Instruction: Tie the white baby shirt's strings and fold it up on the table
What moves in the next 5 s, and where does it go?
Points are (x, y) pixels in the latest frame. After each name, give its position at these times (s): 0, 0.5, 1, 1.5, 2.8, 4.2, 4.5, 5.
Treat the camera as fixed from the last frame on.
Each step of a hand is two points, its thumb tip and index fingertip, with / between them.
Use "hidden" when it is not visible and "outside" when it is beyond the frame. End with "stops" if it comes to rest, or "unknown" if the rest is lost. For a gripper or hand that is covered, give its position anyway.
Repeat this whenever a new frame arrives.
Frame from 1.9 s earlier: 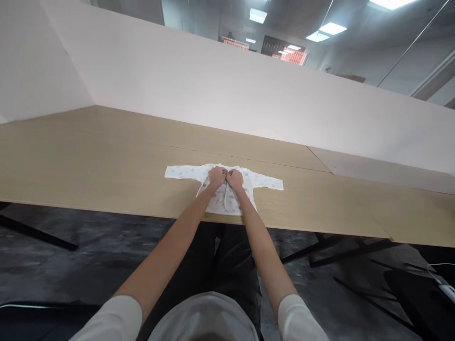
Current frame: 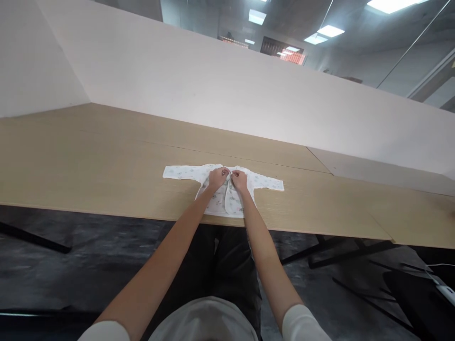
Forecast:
left hand: (227, 173)/(230, 172) (228, 172)/(229, 172) (227, 172)/(228, 173) (221, 173)/(223, 174) (228, 180)/(230, 179) (224, 182)/(227, 183) (223, 190)/(226, 193) (229, 194)/(230, 194)
right hand: (233, 175)/(229, 173) (232, 174)/(229, 175) (231, 174)/(229, 175) (233, 176)/(228, 174) (233, 180)/(233, 174) (231, 183)/(228, 185) (228, 185)/(228, 188) (232, 194)/(231, 188)

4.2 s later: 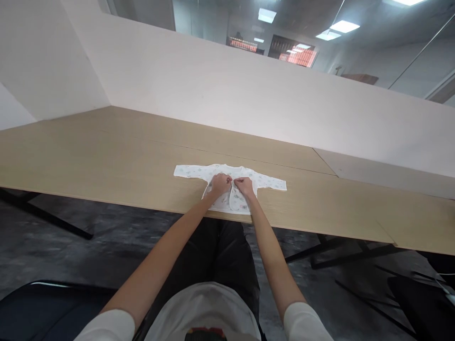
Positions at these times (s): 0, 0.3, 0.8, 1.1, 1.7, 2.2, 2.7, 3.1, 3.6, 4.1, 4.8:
white patterned baby shirt: (230, 189) (230, 190) (230, 190) (231, 190) (231, 189) (231, 190) (231, 190) (231, 190) (231, 190) (231, 190) (236, 147)
left hand: (228, 182)/(231, 182) (228, 189)/(231, 192) (233, 193)/(234, 192) (233, 193)/(234, 192) (233, 191)/(234, 191) (233, 191)/(235, 192) (233, 191)/(235, 191) (232, 192)/(235, 192) (231, 194)/(232, 193) (203, 171)/(201, 168) (191, 136)/(186, 137)
right hand: (235, 183)/(233, 184) (232, 185)/(232, 187) (236, 193)/(235, 187) (238, 192)/(236, 187) (238, 191)/(238, 183) (236, 192)/(235, 186) (238, 192)/(236, 189) (239, 192)/(235, 190) (234, 194)/(232, 195) unknown

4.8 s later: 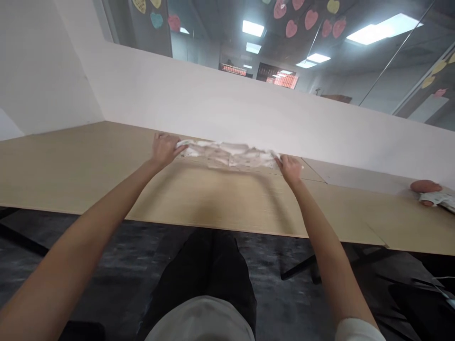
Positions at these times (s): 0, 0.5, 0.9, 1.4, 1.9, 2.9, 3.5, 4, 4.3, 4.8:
white patterned baby shirt: (229, 155) (225, 198) (226, 198) (224, 197) (224, 196) (226, 196) (225, 197) (227, 195) (227, 202) (224, 199)
left hand: (186, 146)/(181, 148) (168, 200)/(163, 199) (173, 193)/(172, 189) (169, 191)/(167, 188) (169, 191)/(166, 186) (212, 205)/(218, 205) (197, 208)/(202, 209) (207, 179)/(211, 181) (206, 191)/(206, 192) (202, 187)/(199, 189)
right hand: (276, 161)/(279, 164) (278, 207)/(275, 207) (288, 203)/(282, 202) (268, 186)/(266, 179) (217, 200)/(212, 193) (219, 255)/(209, 249) (252, 214)/(245, 211) (253, 189)/(251, 186) (250, 194)/(249, 194) (249, 187)/(248, 187)

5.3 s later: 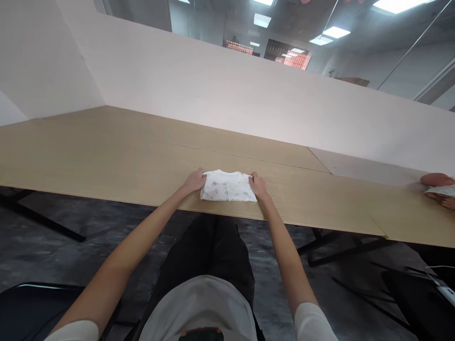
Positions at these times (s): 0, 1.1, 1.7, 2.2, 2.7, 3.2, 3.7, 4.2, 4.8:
white patterned baby shirt: (228, 187) (229, 185) (235, 159) (229, 172) (224, 190) stops
left hand: (205, 176)/(205, 177) (202, 171)/(204, 172) (212, 140)/(210, 139) (212, 139)/(206, 136) (188, 169)/(181, 166) (206, 164)/(210, 162) (226, 172)/(227, 172) (226, 171)/(226, 172) (230, 171)/(230, 173)
right hand: (250, 178)/(249, 177) (262, 179)/(261, 177) (269, 150)/(270, 154) (262, 150)/(265, 152) (273, 181)/(274, 180) (257, 172)/(257, 166) (232, 172)/(228, 172) (232, 172)/(230, 173) (233, 171)/(233, 168)

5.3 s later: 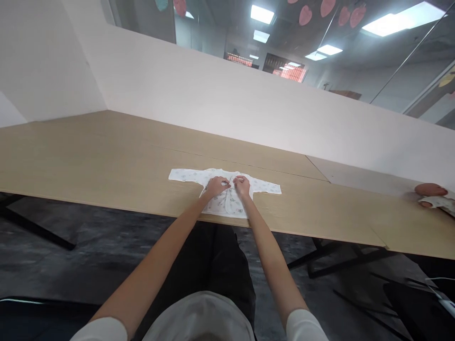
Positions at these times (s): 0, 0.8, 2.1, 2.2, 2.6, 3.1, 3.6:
left hand: (230, 186)/(229, 184) (227, 186)/(230, 185) (227, 196)/(226, 197) (227, 195)/(226, 197) (227, 195)/(226, 196) (226, 196)/(227, 198) (227, 213)/(230, 203)
right hand: (235, 179)/(235, 177) (235, 187)/(233, 182) (231, 188)/(230, 185) (230, 193)/(228, 190) (230, 197)/(227, 195) (232, 194)/(231, 190) (236, 194)/(235, 190)

